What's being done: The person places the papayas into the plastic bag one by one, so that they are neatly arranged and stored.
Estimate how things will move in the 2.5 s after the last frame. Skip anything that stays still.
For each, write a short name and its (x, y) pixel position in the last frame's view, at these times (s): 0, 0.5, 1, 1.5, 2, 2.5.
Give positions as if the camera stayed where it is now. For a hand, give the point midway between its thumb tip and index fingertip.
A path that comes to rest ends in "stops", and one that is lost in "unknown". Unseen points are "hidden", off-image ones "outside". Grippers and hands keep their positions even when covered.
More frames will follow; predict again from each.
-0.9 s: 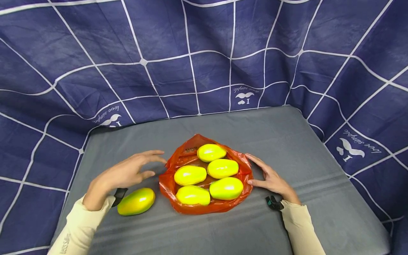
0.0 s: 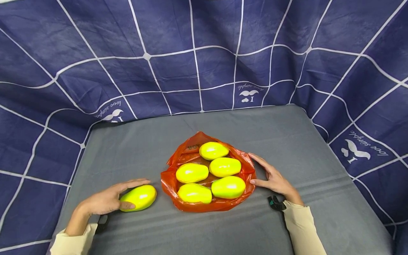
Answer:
yellow-green papaya: (138, 198) (138, 193) (144, 171) (180, 148) (196, 151) (188, 153)
left hand: (138, 197) (138, 191) (145, 168) (180, 145) (198, 148) (189, 150)

